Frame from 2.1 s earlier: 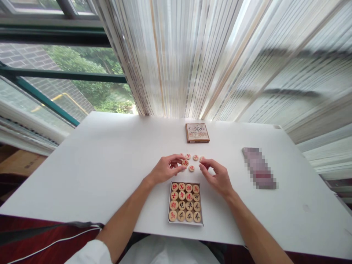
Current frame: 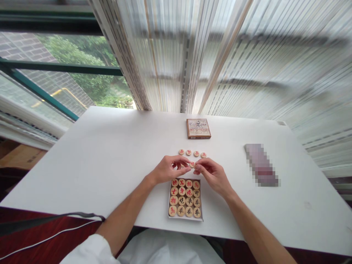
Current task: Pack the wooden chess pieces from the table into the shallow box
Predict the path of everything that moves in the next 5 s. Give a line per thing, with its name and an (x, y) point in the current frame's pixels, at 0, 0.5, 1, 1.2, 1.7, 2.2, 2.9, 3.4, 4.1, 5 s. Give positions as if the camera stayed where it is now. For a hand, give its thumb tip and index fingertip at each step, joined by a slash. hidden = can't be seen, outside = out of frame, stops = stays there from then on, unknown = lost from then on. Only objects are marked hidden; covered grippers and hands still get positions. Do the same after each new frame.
round wooden chess piece with red character: (193, 165) (194, 164) (190, 163) (190, 161) (182, 158) (181, 159) hidden hidden (195, 165) (194, 176)
left hand: (190, 169)/(190, 164) (189, 167)/(190, 161) (192, 167)/(191, 163) (190, 164)/(190, 158) (187, 159)/(185, 155) (183, 153)/(185, 152) (191, 161)/(191, 159) (191, 162)/(194, 156) (189, 159)/(189, 156) (187, 160)/(189, 158)
right hand: (197, 166)/(196, 166) (197, 168)/(194, 159) (194, 170)/(190, 163) (195, 170)/(192, 162) (207, 159)/(204, 155) (207, 158)/(203, 155) (190, 169)/(191, 161) (193, 167)/(191, 159) (199, 165)/(196, 162) (200, 176)/(191, 176)

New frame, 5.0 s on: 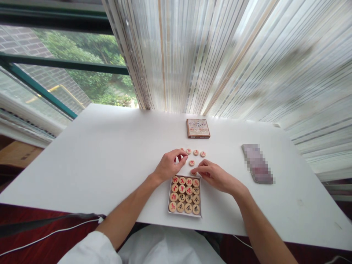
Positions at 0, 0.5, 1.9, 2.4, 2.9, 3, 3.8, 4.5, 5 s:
round wooden chess piece with red character: (194, 173) hidden (196, 190) stops
left hand: (188, 157)/(189, 156) (198, 184)/(199, 179) (191, 195)/(194, 179) (182, 156)/(184, 154) (181, 144)/(182, 143) (182, 140)/(182, 139) (178, 144)/(177, 146) (180, 152)/(183, 146) (183, 165)/(184, 159)
right hand: (200, 173)/(191, 173) (208, 182)/(206, 180) (198, 195)/(196, 194) (205, 168)/(202, 165) (197, 164)/(196, 158) (192, 174)/(193, 165) (190, 173)/(190, 170) (201, 149)/(199, 146) (193, 166)/(191, 164)

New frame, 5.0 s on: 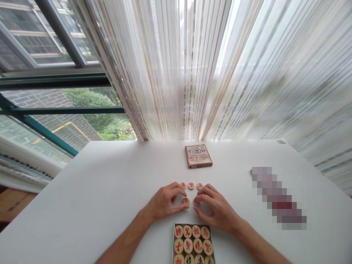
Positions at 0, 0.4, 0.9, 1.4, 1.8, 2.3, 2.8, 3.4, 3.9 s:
round wooden chess piece with red character: (196, 202) (196, 200) (196, 202) (197, 202) (198, 192) (197, 191) (189, 191) (191, 195) (191, 194)
left hand: (187, 207)/(187, 198) (187, 207)/(188, 199) (187, 206)/(187, 198) (188, 207)/(188, 198) (183, 195)/(183, 191) (188, 183)/(189, 184) (189, 197)/(187, 188) (190, 201)/(189, 191) (190, 201)/(189, 191)
right hand: (198, 208)/(195, 206) (201, 203)/(197, 202) (199, 205)/(194, 203) (199, 204)/(194, 199) (200, 197)/(197, 191) (199, 198)/(196, 191) (190, 198)/(189, 190) (193, 203)/(190, 192) (193, 200)/(190, 190)

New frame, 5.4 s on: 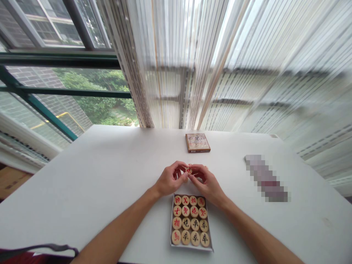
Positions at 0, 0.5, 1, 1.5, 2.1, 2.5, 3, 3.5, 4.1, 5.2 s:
left hand: (189, 174)/(188, 167) (191, 175)/(189, 175) (190, 172)/(190, 168) (191, 176)/(189, 168) (191, 180)/(191, 172) (192, 176)/(190, 169) (190, 174)/(189, 168) (189, 171)/(188, 172) (190, 173)/(189, 167) (191, 177)/(191, 170)
right hand: (190, 176)/(188, 168) (190, 179)/(188, 175) (189, 176)/(188, 170) (191, 173)/(190, 168) (192, 172)/(192, 173) (195, 170)/(192, 169) (190, 175)/(190, 169) (189, 178)/(188, 173) (191, 173)/(189, 167) (194, 170)/(191, 169)

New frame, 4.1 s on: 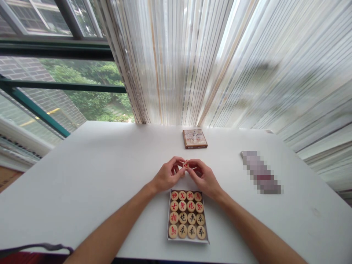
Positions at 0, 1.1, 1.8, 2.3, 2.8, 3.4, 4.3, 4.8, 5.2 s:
round wooden chess piece with red character: (186, 166) (187, 168) (187, 167) (191, 169) (195, 200) (182, 217) stops
left hand: (187, 169)/(186, 163) (188, 173)/(188, 166) (188, 173)/(187, 166) (186, 173)/(185, 172) (187, 192)/(183, 184) (184, 176)/(180, 178) (183, 172)/(181, 175) (182, 172)/(181, 175) (177, 164)/(179, 161)
right hand: (188, 169)/(186, 163) (191, 165)/(187, 165) (189, 168)/(186, 165) (191, 169)/(189, 166) (195, 203)/(195, 202) (188, 215)/(185, 221) (187, 225)/(178, 222) (189, 228)/(174, 220) (204, 171)/(198, 168)

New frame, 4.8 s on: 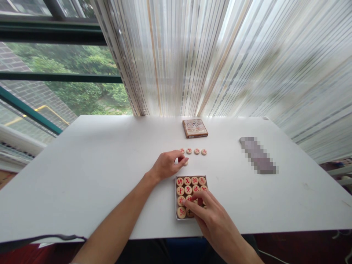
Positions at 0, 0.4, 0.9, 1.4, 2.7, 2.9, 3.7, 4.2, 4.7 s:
round wooden chess piece with red character: (185, 163) (185, 163) (185, 163) (185, 163) (189, 159) stops
left hand: (186, 160)/(184, 163) (181, 152)/(183, 150) (182, 155)/(185, 151) (189, 168)/(189, 165) (192, 163)/(192, 156) (191, 163)/(192, 156) (191, 163)/(192, 155) (192, 165)/(194, 158) (192, 164)/(193, 158)
right hand: (197, 209)/(183, 203) (208, 157)/(202, 155) (206, 149)/(202, 145) (200, 157)/(196, 156) (194, 160)/(195, 161) (193, 160)/(195, 160) (194, 160)/(193, 157) (192, 161)/(193, 160) (195, 159)/(193, 159)

